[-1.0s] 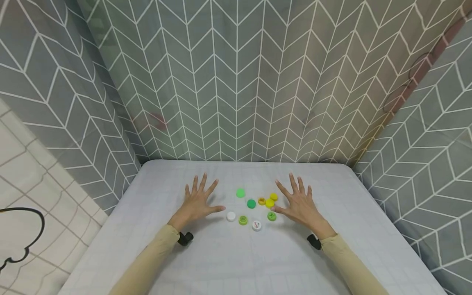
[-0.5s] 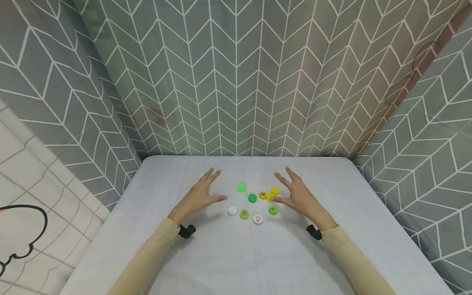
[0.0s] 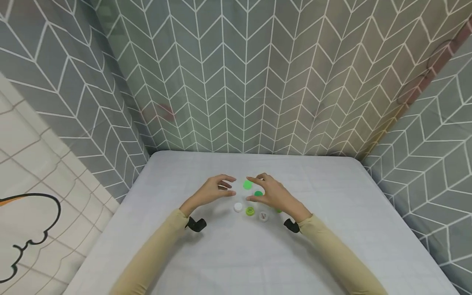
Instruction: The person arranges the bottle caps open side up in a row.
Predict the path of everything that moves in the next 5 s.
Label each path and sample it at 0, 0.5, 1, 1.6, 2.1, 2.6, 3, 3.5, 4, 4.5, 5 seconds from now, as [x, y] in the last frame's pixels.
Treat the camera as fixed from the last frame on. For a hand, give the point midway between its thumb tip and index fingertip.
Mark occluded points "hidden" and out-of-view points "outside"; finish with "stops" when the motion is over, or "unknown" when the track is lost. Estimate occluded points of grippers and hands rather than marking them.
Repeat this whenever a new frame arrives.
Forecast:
plain white bottle cap: [238, 207] [238, 207] [238, 206] [237, 198] [235, 194] [234, 192] [234, 193] [233, 195] [227, 206] [229, 221] [225, 223]
left hand: [234, 188] [234, 205] [235, 209] [235, 201] [233, 197] [231, 196] [231, 193] [230, 197] [224, 210] [225, 225] [221, 228]
right hand: [246, 190] [238, 207] [239, 209] [237, 201] [235, 195] [234, 193] [233, 195] [233, 197] [228, 209] [231, 224] [227, 226]

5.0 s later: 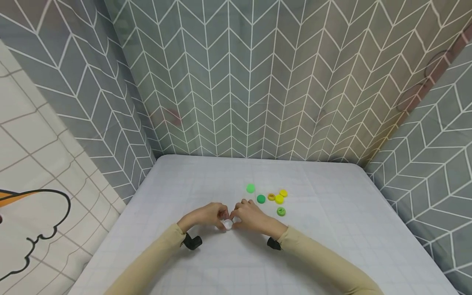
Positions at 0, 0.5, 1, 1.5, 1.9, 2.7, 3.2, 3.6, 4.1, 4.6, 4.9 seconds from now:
lime green printed bottle cap: [253, 214] [253, 214] [253, 214] [253, 214] [253, 214] [253, 214] [253, 212] [255, 198] [252, 194] stops
left hand: [225, 228] [231, 205] [236, 183] [236, 181] [245, 187] [249, 213] [249, 216] [251, 203] [250, 196] stops
right hand: [230, 226] [245, 201] [273, 182] [281, 180] [269, 190] [253, 213] [253, 216] [255, 203] [253, 195] stops

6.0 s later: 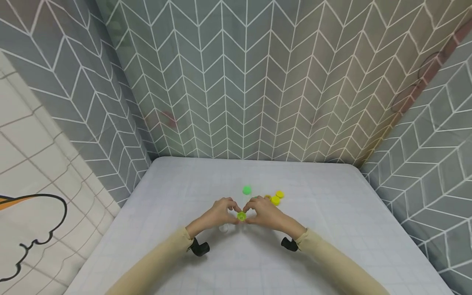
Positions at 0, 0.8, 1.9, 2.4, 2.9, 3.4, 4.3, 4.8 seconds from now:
lime green printed bottle cap: [241, 216] [237, 228] stops
white bottle cap with red logo: [262, 222] [262, 222] [262, 222] [262, 222] [262, 222] [263, 220] [262, 208] [259, 196]
left hand: [240, 221] [235, 234] [249, 197] [258, 203] [261, 217] [259, 224] [258, 212] [257, 200]
right hand: [242, 220] [239, 232] [270, 192] [272, 201] [265, 217] [264, 224] [262, 212] [260, 198]

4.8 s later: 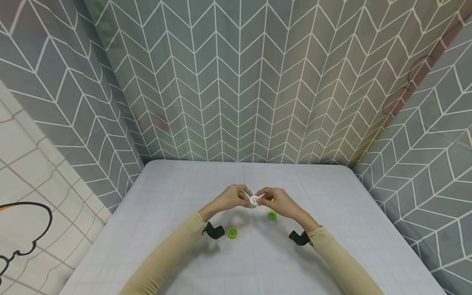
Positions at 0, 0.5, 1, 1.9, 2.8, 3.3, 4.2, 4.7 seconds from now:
white bottle cap with red logo: [254, 199] [254, 191] [253, 193] [250, 200] [248, 229] [247, 232] stops
left hand: [252, 203] [251, 196] [250, 195] [250, 205] [247, 235] [246, 238] [258, 201] [264, 201]
right hand: [255, 201] [254, 194] [252, 195] [251, 204] [249, 235] [249, 237] [273, 201] [281, 199]

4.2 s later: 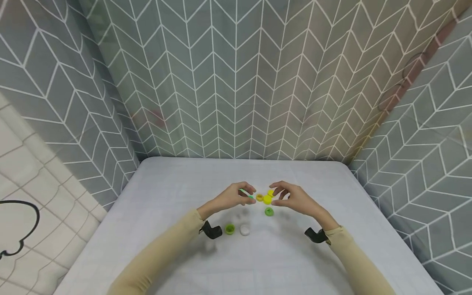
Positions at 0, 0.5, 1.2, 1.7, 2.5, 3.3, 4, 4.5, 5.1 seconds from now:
green printed bottle cap: [269, 211] [269, 211] [269, 211] [268, 211] [267, 204] [263, 196] [260, 194] [261, 201] [261, 225]
left hand: [255, 198] [261, 198] [263, 210] [265, 215] [265, 208] [260, 199] [258, 196] [261, 204] [259, 229]
right hand: [270, 198] [278, 195] [273, 210] [270, 214] [269, 206] [265, 198] [262, 195] [262, 202] [263, 228]

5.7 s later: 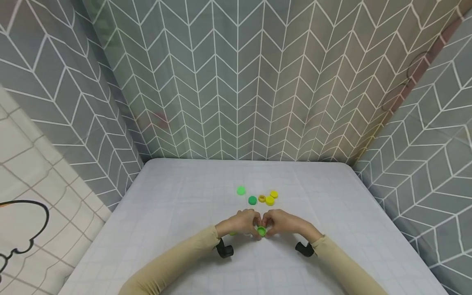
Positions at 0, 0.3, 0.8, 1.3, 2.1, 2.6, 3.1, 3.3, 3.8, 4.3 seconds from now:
bright mint green bottle cap: [241, 190] [241, 190] [241, 190] [241, 190] [241, 191] [241, 190] [245, 191] [249, 193] [260, 193] [266, 194]
left hand: [260, 236] [260, 233] [244, 194] [234, 185] [237, 194] [239, 194] [244, 195] [248, 197] [257, 194] [262, 198]
right hand: [264, 235] [266, 229] [274, 191] [270, 181] [243, 193] [243, 192] [248, 193] [252, 195] [261, 194] [267, 197]

